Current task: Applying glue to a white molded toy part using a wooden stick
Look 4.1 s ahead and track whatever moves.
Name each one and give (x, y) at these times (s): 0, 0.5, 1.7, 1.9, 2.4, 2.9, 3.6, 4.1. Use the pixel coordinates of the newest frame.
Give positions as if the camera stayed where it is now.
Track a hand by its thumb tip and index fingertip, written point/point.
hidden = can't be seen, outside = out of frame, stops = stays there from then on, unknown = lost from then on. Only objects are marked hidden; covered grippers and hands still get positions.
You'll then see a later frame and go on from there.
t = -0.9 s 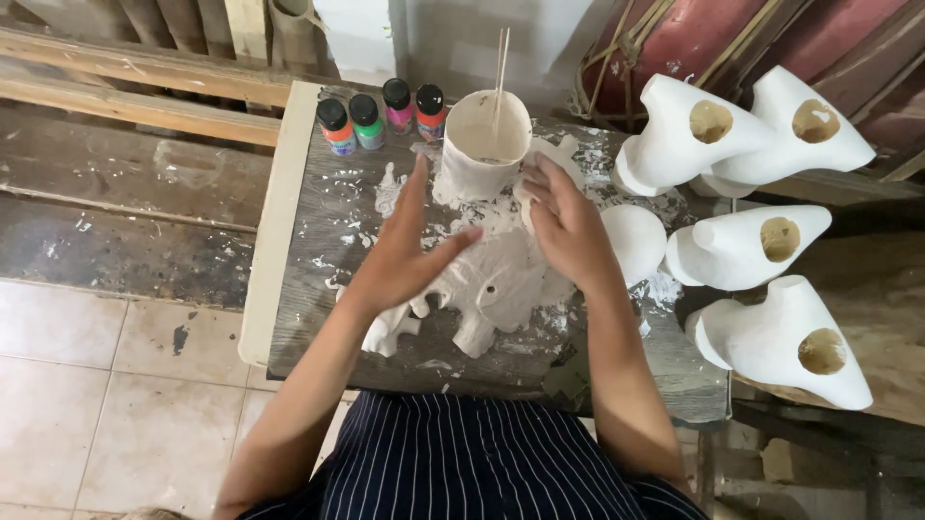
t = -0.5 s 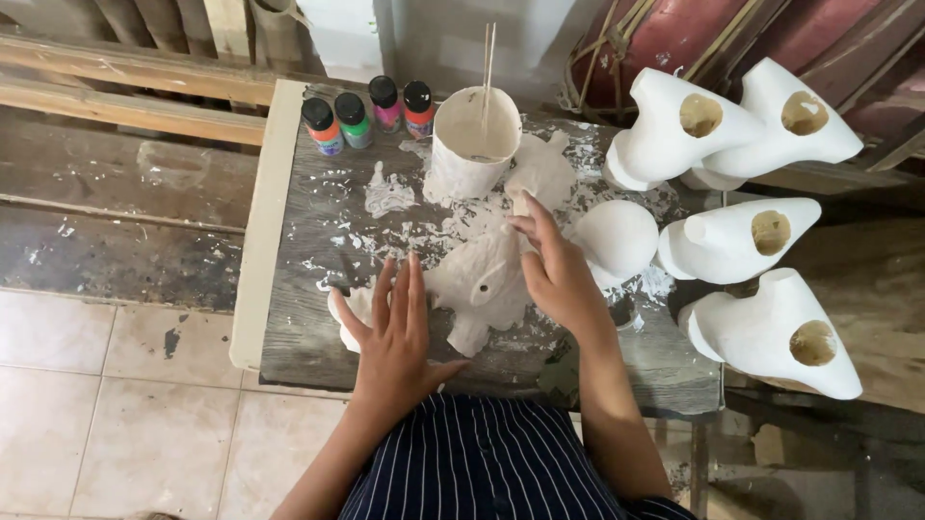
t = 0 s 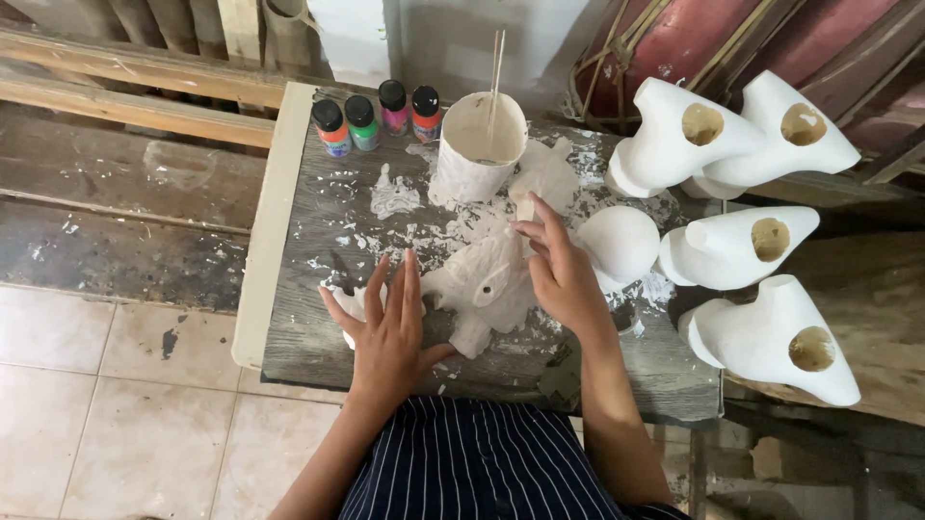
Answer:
large white molded elephant-shaped toy part with a small hole: (484, 289) (477, 286) (395, 235) (390, 229) (397, 230) stops
left hand: (450, 359)/(408, 253) (437, 354)/(390, 258) (320, 257)/(230, 116) (321, 251)/(234, 114) (334, 251)/(272, 137) (298, 243)/(264, 180) (513, 372)/(530, 360) (498, 329)/(509, 315)
right hand: (542, 258)/(530, 195) (541, 259)/(541, 201) (477, 257)/(477, 214) (473, 258)/(482, 227) (471, 253)/(481, 226) (492, 261)/(495, 224) (501, 311)/(501, 264) (513, 326)/(508, 304)

